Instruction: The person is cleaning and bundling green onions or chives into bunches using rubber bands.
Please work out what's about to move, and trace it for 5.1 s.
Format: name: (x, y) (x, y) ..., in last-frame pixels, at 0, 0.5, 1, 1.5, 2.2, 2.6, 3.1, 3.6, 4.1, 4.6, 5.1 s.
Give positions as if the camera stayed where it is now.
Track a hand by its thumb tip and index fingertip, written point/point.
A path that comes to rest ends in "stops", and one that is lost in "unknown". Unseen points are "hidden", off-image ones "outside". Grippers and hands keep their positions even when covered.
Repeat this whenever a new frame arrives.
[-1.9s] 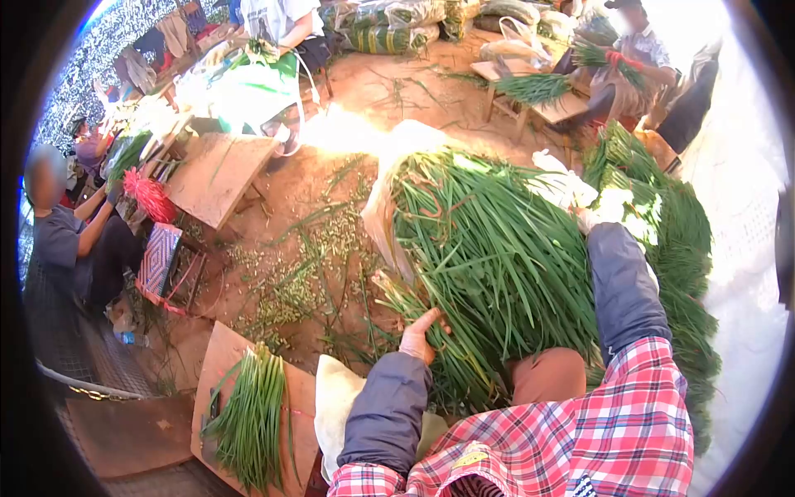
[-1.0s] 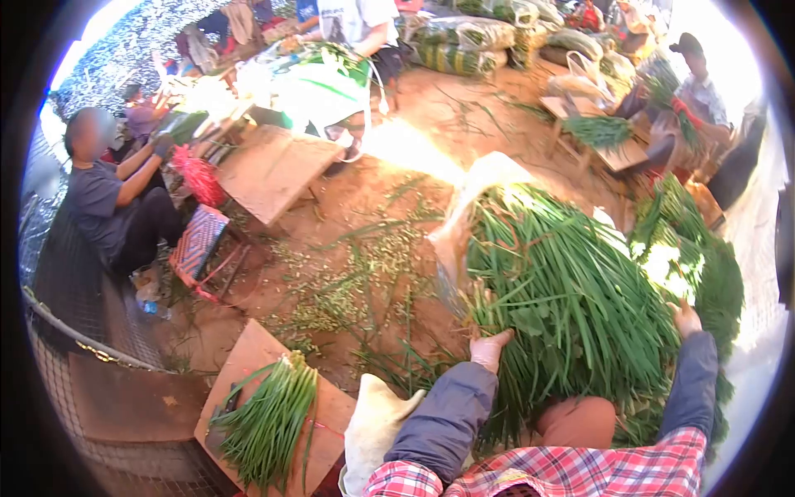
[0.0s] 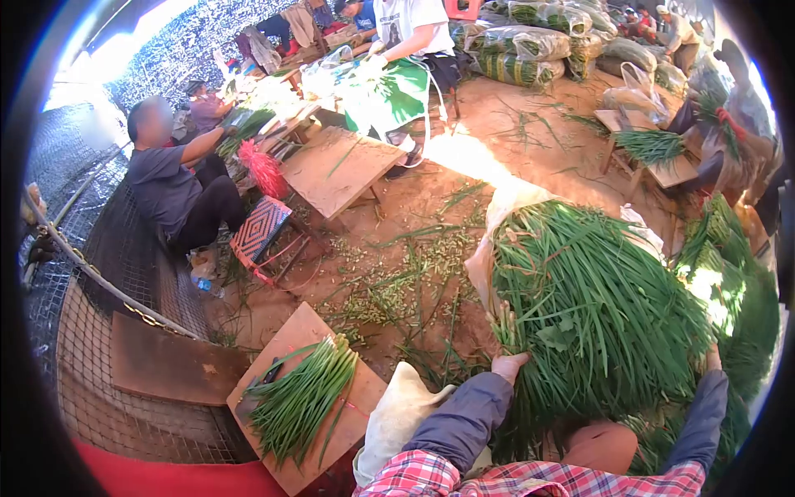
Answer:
handful of green chives: (515, 373) (512, 372) (500, 402) (504, 412) (499, 405) (506, 398) (490, 405) (458, 419) (442, 393) (433, 386) (439, 397)
left hand: (528, 351)/(526, 346) (520, 357)/(520, 352) (511, 373)/(517, 375) (507, 387)/(519, 381) (503, 384)/(513, 376) (509, 388)/(516, 376) (490, 390)/(507, 365) (445, 414)/(465, 375) (435, 406)/(450, 370) (439, 401)/(453, 370) (432, 398)/(441, 365)
right hand: (705, 337)/(698, 334) (721, 324)/(709, 323) (704, 342)/(704, 331) (744, 335)/(746, 325) (503, 327)/(504, 320) (510, 351)/(504, 363) (517, 416)/(509, 391) (508, 379)/(513, 376) (496, 354)/(513, 338) (495, 347)/(510, 339) (450, 352)/(448, 350)

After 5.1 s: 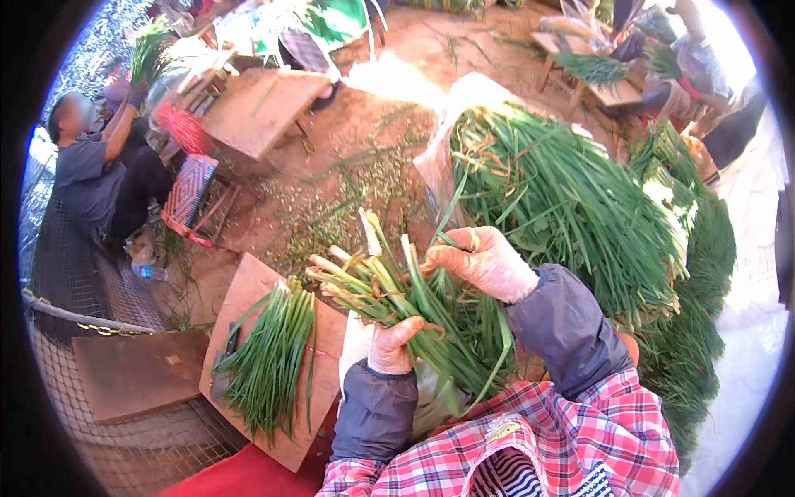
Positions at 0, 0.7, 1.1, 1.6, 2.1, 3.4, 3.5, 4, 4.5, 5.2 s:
handful of green chives: (422, 317) (490, 398) (450, 425) (442, 424) (442, 433) (470, 343) (469, 358) (425, 371) (385, 387) (368, 396)
left hand: (415, 319)/(415, 280) (452, 371)/(487, 329) (412, 427)/(462, 380) (433, 424)/(473, 401) (440, 451)/(489, 411) (461, 431)/(463, 397) (445, 447)/(448, 411) (393, 452)/(382, 412) (356, 428)/(342, 397) (352, 466)/(339, 423)
right hand: (429, 257)/(423, 258) (407, 273)/(406, 275) (526, 245)/(544, 217) (468, 417)/(418, 341) (509, 240)/(499, 235) (535, 255)/(518, 246) (559, 236)/(532, 235) (486, 289)/(477, 284) (460, 369)/(444, 327) (520, 271)/(520, 268)

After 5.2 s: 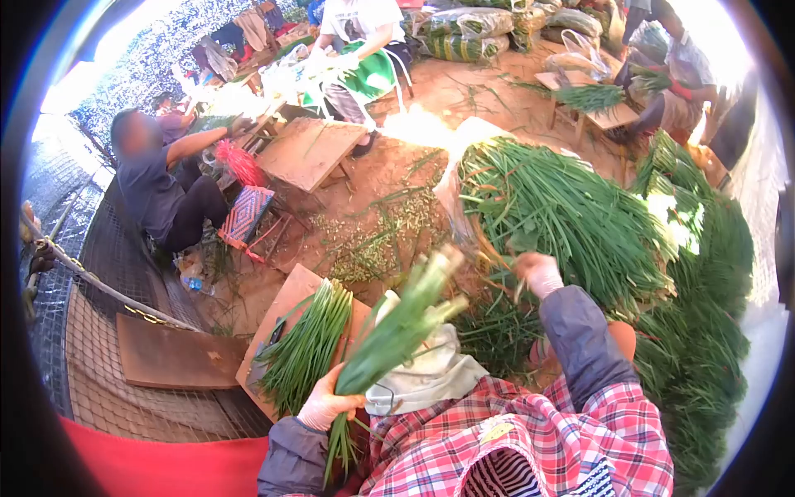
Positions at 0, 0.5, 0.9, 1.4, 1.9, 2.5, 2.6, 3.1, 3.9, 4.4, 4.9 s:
handful of green chives: (385, 342) (388, 329) (422, 328) (441, 354) (407, 333) (408, 334) (401, 334) (422, 341) (393, 350) (412, 354) (401, 352)
left hand: (364, 401)/(360, 367) (377, 390)/(380, 367) (395, 397)/(399, 378) (409, 407)/(412, 377) (393, 394)/(402, 377) (391, 384)/(404, 367) (385, 386)/(399, 370) (400, 397)/(409, 383) (367, 404)/(381, 385) (383, 404)/(396, 391) (377, 401)/(391, 388)
right hand: (515, 266)/(516, 265) (481, 263)/(475, 249) (456, 284)/(444, 273) (508, 231)/(501, 234) (490, 268)/(487, 272) (484, 298)/(476, 300) (528, 260)/(516, 264) (459, 269)/(451, 274) (498, 279)/(497, 267) (462, 306)/(455, 299) (498, 284)/(498, 273)

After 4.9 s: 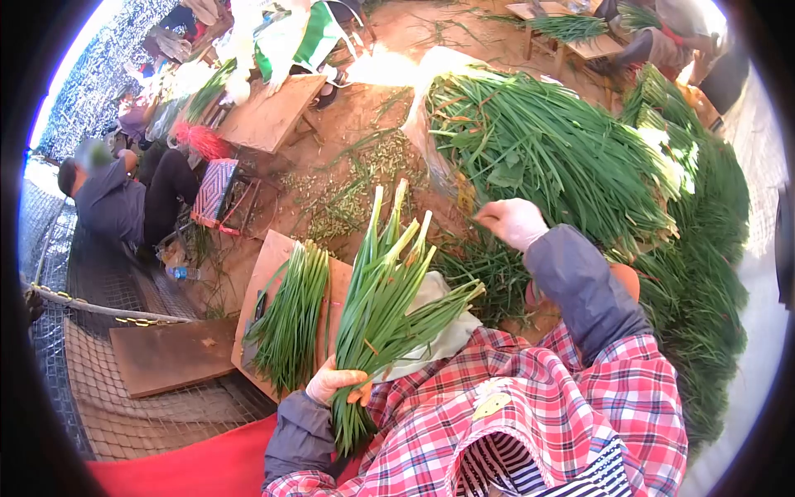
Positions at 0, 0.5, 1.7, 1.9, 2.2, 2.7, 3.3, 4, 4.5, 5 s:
handful of green chives: (379, 317) (392, 312) (402, 293) (398, 298) (411, 295) (413, 301) (411, 303) (388, 298) (380, 309) (385, 301)
left hand: (360, 376)/(374, 358) (381, 371)/(392, 356) (394, 346)/(404, 329) (386, 343)/(396, 327) (395, 360)/(403, 341) (395, 366)/(404, 346) (391, 373)/(396, 356) (379, 359)/(390, 345) (372, 363)/(382, 348) (381, 352)/(393, 336)
right hand: (481, 226)/(481, 215) (426, 259)/(435, 247) (498, 320)/(487, 317) (519, 244)/(499, 237) (456, 204)/(446, 197) (447, 203)/(441, 207) (460, 197)/(456, 196) (445, 220)/(436, 212) (491, 188)/(493, 187) (421, 281)/(419, 260)

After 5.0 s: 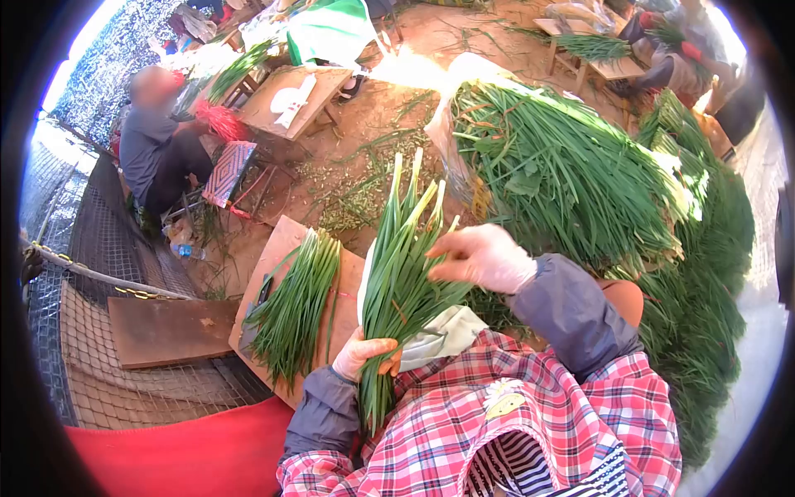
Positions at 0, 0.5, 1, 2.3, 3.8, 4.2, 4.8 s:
handful of green chives: (400, 292) (415, 281) (412, 284) (480, 270) (471, 297) (507, 292) (510, 319)
left hand: (391, 342)/(403, 327) (402, 334)/(411, 308) (393, 335)/(406, 328) (420, 274)/(438, 245) (443, 252)/(448, 240) (464, 254)/(458, 219) (494, 261)/(504, 238)
right hand: (439, 274)/(438, 253) (493, 253)/(491, 260) (542, 245)/(547, 241) (484, 292)/(466, 279) (462, 333)/(471, 249) (496, 299)/(480, 279) (440, 222)/(427, 193)

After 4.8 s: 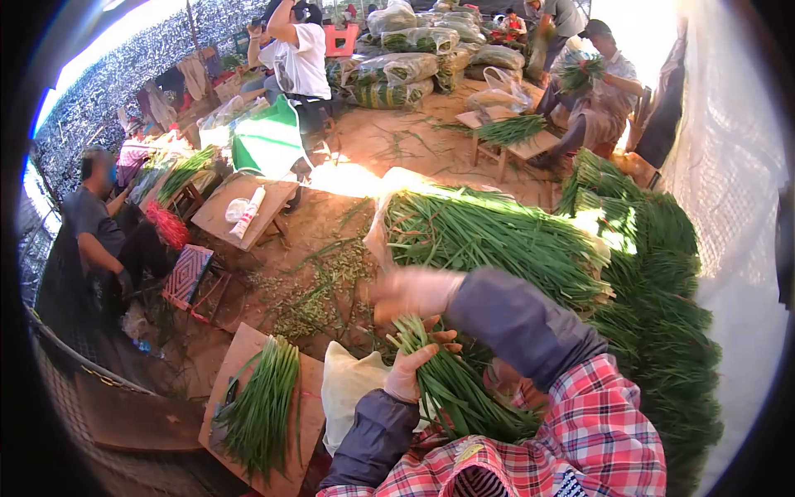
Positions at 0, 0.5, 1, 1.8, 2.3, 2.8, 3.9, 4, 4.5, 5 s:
handful of green chives: (453, 388) (466, 401) (434, 387) (432, 390) (436, 395) (438, 394) (444, 397) (445, 395) (441, 396) (446, 386)
left hand: (429, 345)/(436, 326) (433, 358)/(441, 345) (389, 337)/(392, 316) (390, 348)/(391, 324) (400, 350)/(399, 336) (391, 343)/(397, 333) (400, 349)/(398, 339) (395, 348)/(394, 340) (392, 357)/(393, 348) (422, 345)/(419, 324)
right hand: (381, 321)/(368, 300) (398, 368)/(392, 355) (431, 386)/(419, 378) (431, 367)/(425, 356) (434, 359)/(428, 343) (418, 367)/(417, 357) (424, 379)/(432, 376) (440, 392)/(441, 392) (527, 252)/(529, 256) (361, 322)/(345, 292)

